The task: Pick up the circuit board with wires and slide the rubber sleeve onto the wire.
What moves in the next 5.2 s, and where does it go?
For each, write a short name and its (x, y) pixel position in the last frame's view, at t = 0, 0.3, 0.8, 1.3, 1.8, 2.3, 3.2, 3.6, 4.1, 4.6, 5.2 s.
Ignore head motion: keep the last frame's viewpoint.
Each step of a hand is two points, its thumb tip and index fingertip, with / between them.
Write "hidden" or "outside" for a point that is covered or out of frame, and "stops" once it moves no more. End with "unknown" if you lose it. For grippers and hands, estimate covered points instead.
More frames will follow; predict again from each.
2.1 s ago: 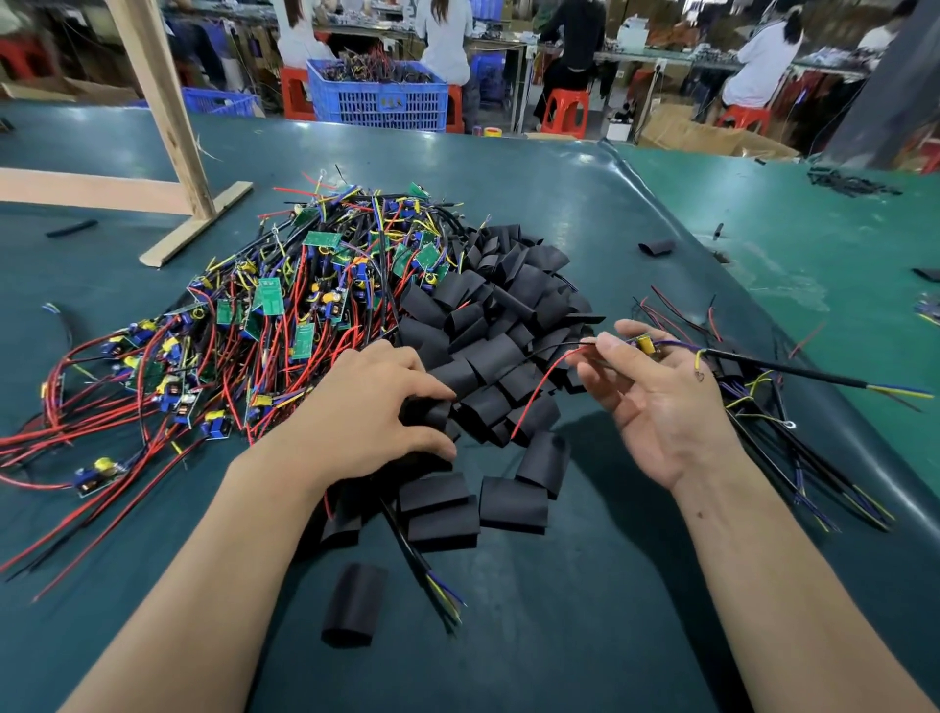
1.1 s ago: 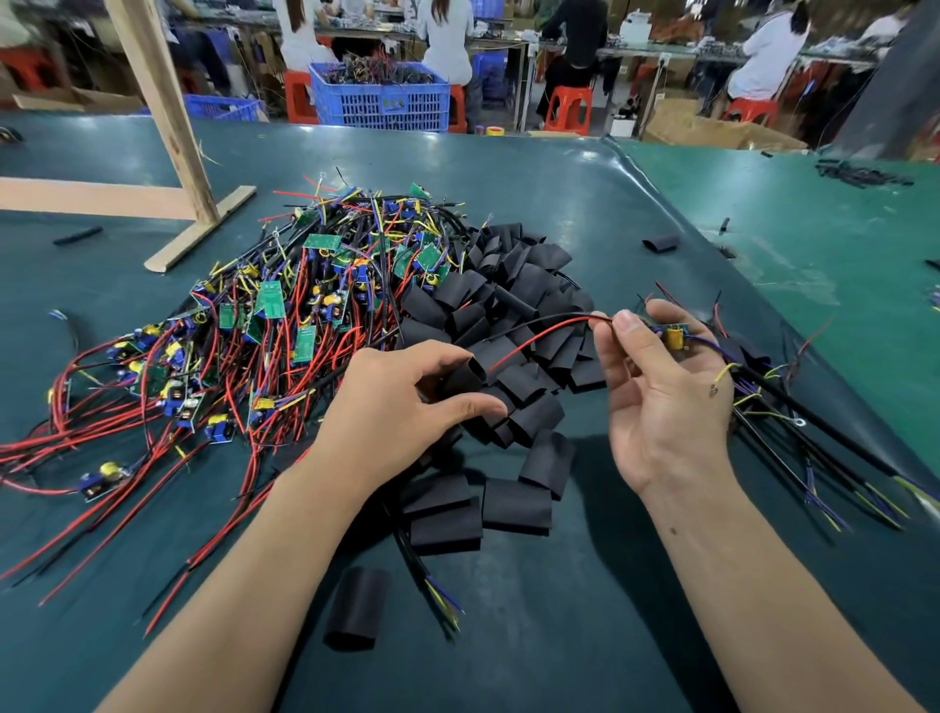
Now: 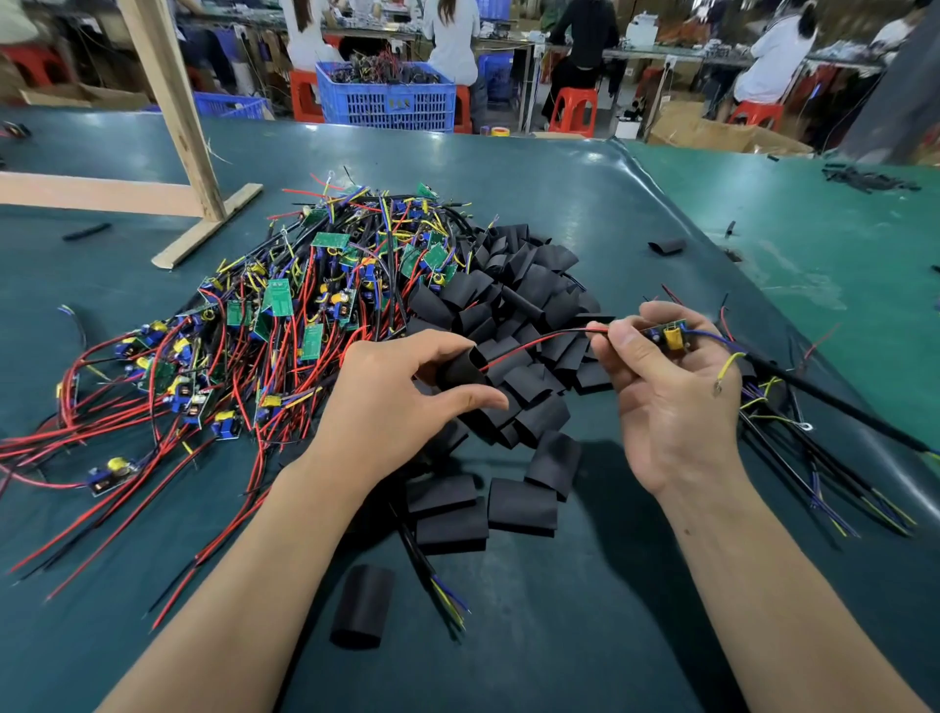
circuit board with wires: (670, 337) (646, 337) (562, 362) (530, 365) (528, 361) (529, 363) (520, 374) (521, 388) (526, 391) (520, 381) (526, 387)
black rubber sleeve: (457, 370) (459, 373) (475, 384) (479, 381) (483, 378) (489, 377) (482, 379) (482, 391) (486, 394) (491, 386) (502, 391)
left hand: (509, 392)/(482, 348) (508, 400)/(484, 346) (519, 410)/(494, 357) (515, 405)/(489, 350) (499, 387)/(499, 338) (504, 394)/(501, 354) (496, 396)/(491, 349) (504, 404)/(498, 361) (513, 414)/(507, 360) (514, 424)/(503, 352) (495, 412)/(494, 364)
right hand: (610, 330)/(642, 313) (593, 341)/(611, 316) (527, 361)/(520, 362) (546, 353)/(540, 343) (536, 371)/(538, 345) (535, 382)/(540, 350) (522, 403)/(531, 368) (527, 418)/(534, 384) (532, 413)/(536, 381) (524, 407)/(528, 372) (527, 415)/(533, 378)

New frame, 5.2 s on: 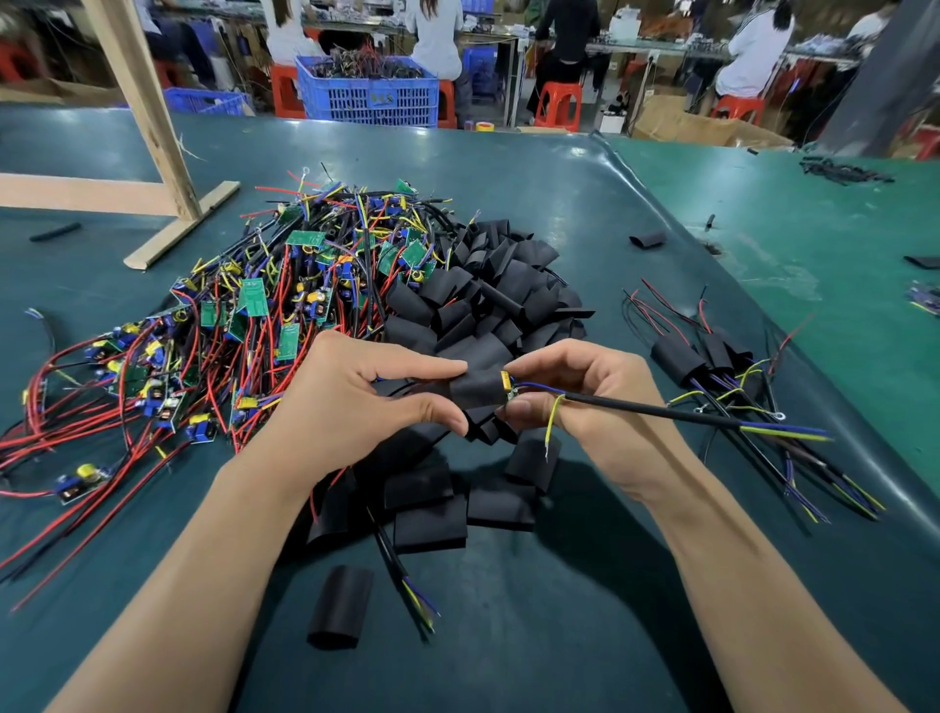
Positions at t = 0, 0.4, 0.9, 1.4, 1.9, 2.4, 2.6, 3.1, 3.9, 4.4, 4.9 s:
circuit board with wires: (502, 384) (498, 392) (500, 380) (491, 385) (483, 379) (471, 372) (469, 372) (481, 390) (582, 313) (718, 360) (718, 360)
black rubber sleeve: (477, 388) (479, 390) (483, 382) (472, 388) (465, 380) (455, 372) (453, 372) (469, 389) (575, 310) (718, 359) (718, 359)
left hand: (471, 409)/(469, 361) (470, 411)/(466, 363) (478, 408)/(477, 348) (483, 406)/(484, 355) (483, 399)/(482, 346) (469, 388)/(469, 341) (471, 390)/(468, 334) (483, 407)/(470, 370) (446, 325)/(417, 282) (414, 326)/(411, 328) (406, 365)/(381, 332)
right hand: (505, 411)/(509, 374) (503, 416)/(500, 380) (509, 392)/(518, 382) (503, 389)/(500, 382) (499, 384)/(497, 378) (500, 399)/(482, 360) (494, 397)/(473, 368) (502, 390)/(486, 391) (595, 323)/(582, 333) (748, 322)/(692, 341) (716, 356)/(689, 345)

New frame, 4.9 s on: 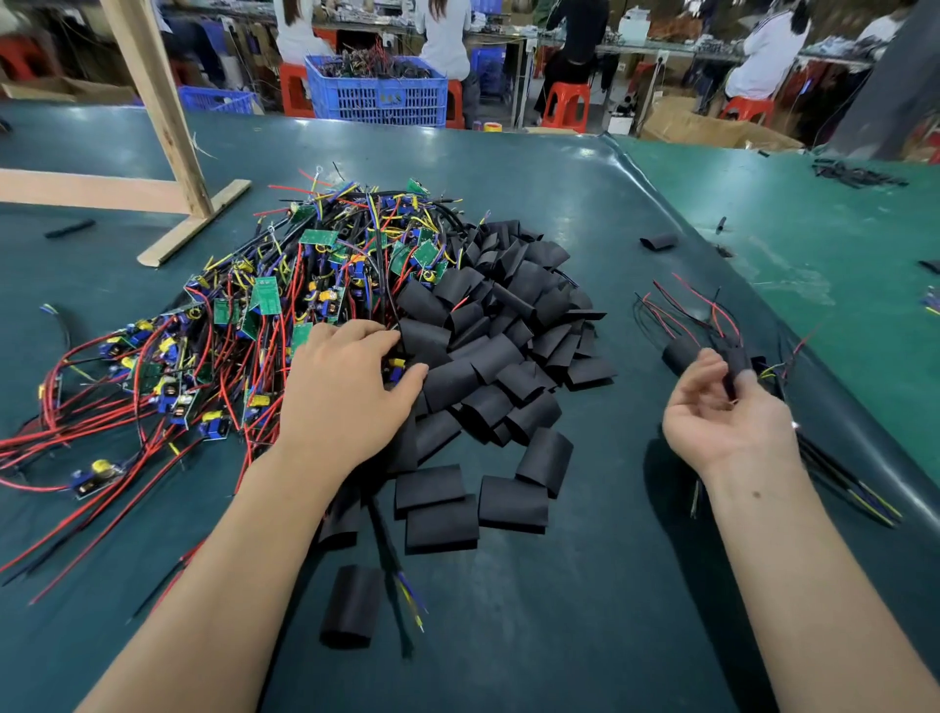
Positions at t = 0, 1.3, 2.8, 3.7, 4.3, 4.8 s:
circuit board with wires: (319, 237) (319, 237) (319, 237) (319, 237) (319, 237) (325, 212)
black rubber sleeve: (520, 382) (523, 378) (533, 380) (534, 400) (499, 434) (518, 414)
left hand: (418, 364)/(393, 331) (427, 368)/(424, 322) (410, 318)/(386, 316) (436, 335)/(438, 329) (343, 298)/(323, 292) (351, 247)/(360, 232)
right hand: (729, 359)/(703, 348) (512, 395)/(517, 409) (522, 397)/(527, 348) (492, 392)/(501, 347) (458, 459)/(465, 419) (478, 399)/(482, 386)

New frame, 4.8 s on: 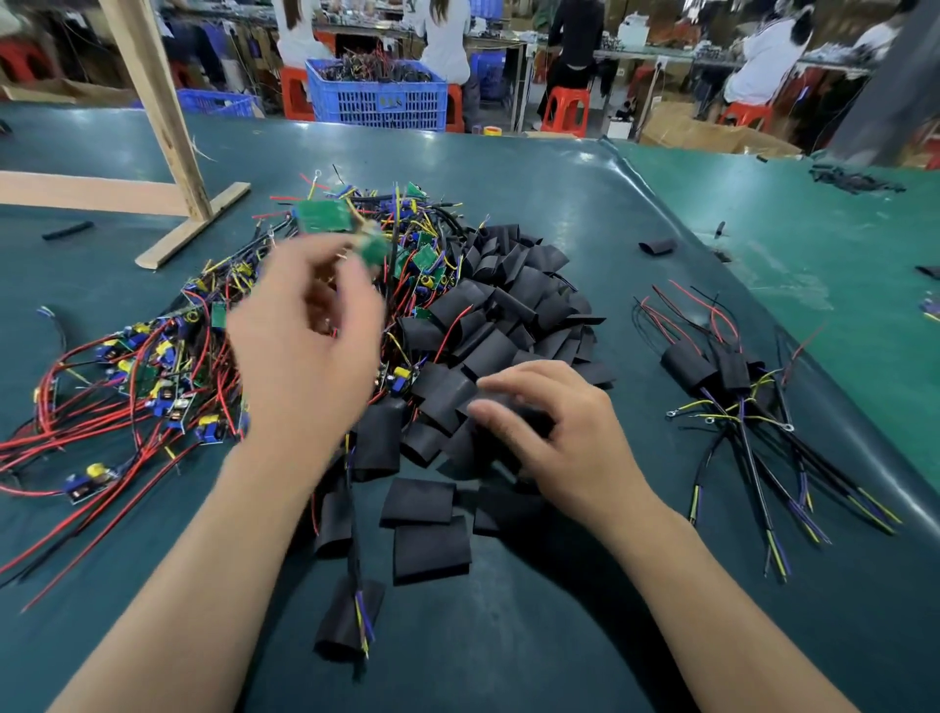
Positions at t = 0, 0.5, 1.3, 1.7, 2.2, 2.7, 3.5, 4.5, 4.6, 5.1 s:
circuit board with wires: (323, 216) (530, 380) (605, 342) (604, 344) (602, 335) (634, 328) (639, 337) (615, 343) (614, 343) (605, 348)
black rubber sleeve: hidden hidden (418, 438) (394, 397) (403, 328) (437, 412) (432, 402) (441, 403) stops
left hand: (349, 251)/(358, 236) (480, 345)/(459, 378) (451, 481)/(452, 399) (430, 402)/(431, 389) (399, 332)/(425, 294) (443, 366)/(457, 358) (458, 418)/(454, 371) (479, 398)/(468, 383) (471, 401)/(461, 390) (466, 386)/(458, 386)
right hand: (476, 404)/(481, 391) (535, 357)/(523, 347) (618, 330)/(611, 315) (615, 329)/(604, 310) (627, 319)/(612, 292) (603, 337)/(610, 311) (589, 340)/(616, 324) (550, 355)/(578, 292) (549, 357)/(578, 289) (549, 360)/(567, 295)

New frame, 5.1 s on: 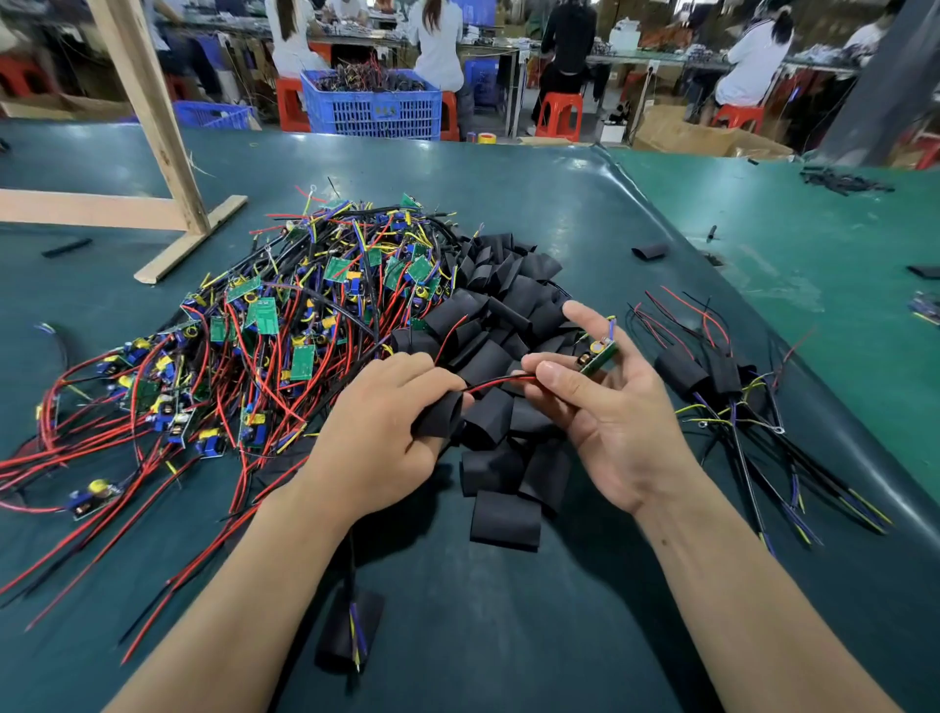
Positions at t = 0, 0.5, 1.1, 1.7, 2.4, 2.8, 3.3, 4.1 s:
circuit board with wires: (596, 357) (616, 351) (618, 350) (642, 344) (603, 359) (551, 380) (525, 381) (523, 382)
black rubber sleeve: (438, 415) (438, 418) (423, 405) (428, 390) (431, 391) (477, 402) (476, 405) (488, 396)
left hand: (461, 397)/(453, 397) (473, 392)/(449, 413) (473, 409)/(441, 377) (462, 397)/(449, 356) (480, 428)/(456, 358) (505, 423)/(490, 374) (499, 412)/(485, 378) (501, 417)/(497, 353)
right hand: (541, 371)/(558, 306) (550, 361)/(572, 309) (560, 352)/(569, 337) (581, 335)/(589, 328) (545, 362)/(554, 356) (504, 395)/(508, 384) (546, 375)/(525, 364) (538, 385)/(548, 369)

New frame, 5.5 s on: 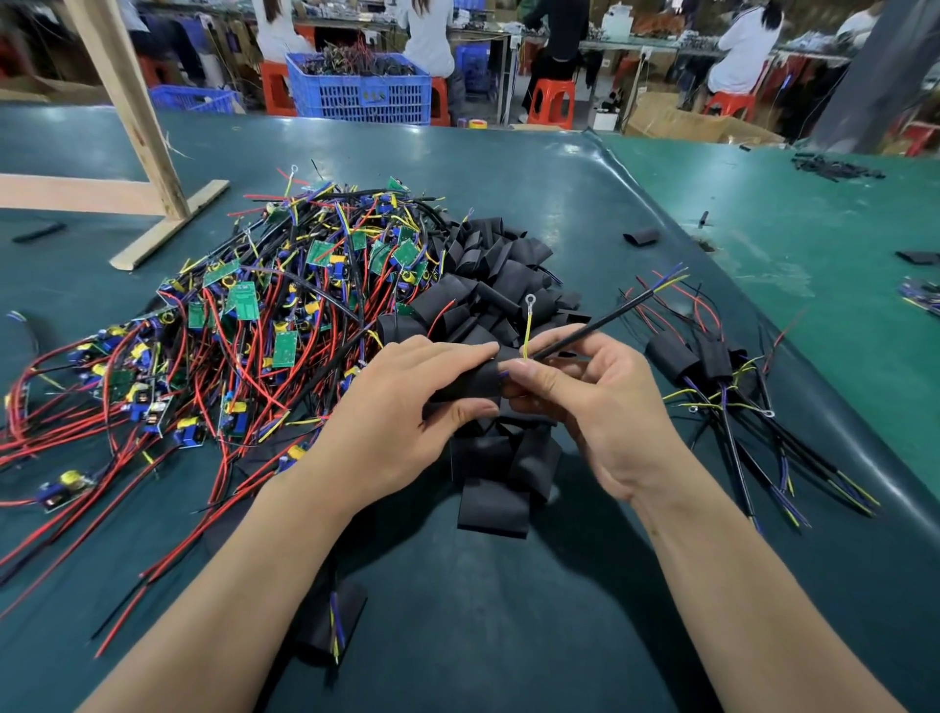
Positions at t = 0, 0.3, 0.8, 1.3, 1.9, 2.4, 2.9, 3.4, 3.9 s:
circuit board with wires: (499, 370) (490, 366) (494, 362) (491, 378) (680, 347) (670, 351) stops
black rubber sleeve: (477, 375) (473, 368) (478, 363) (481, 377) (675, 344) (670, 349) stops
circuit board with wires: hidden hidden hidden hidden hidden (375, 361) (368, 357) (386, 352) (535, 325)
left hand: (491, 403)/(491, 343) (477, 395)/(464, 339) (477, 391)/(464, 341) (483, 401)/(468, 340) (432, 335)/(423, 304) (372, 342)/(361, 329) (324, 306)/(323, 309) (397, 336)/(382, 339) (443, 339)/(461, 325)
right hand: (514, 372)/(525, 352) (527, 362)/(539, 345) (526, 364)/(529, 361) (504, 378)/(506, 373) (708, 346)/(690, 354) (573, 326)/(555, 362) (538, 346)/(531, 382) (526, 354)/(523, 393) (529, 334)/(508, 330)

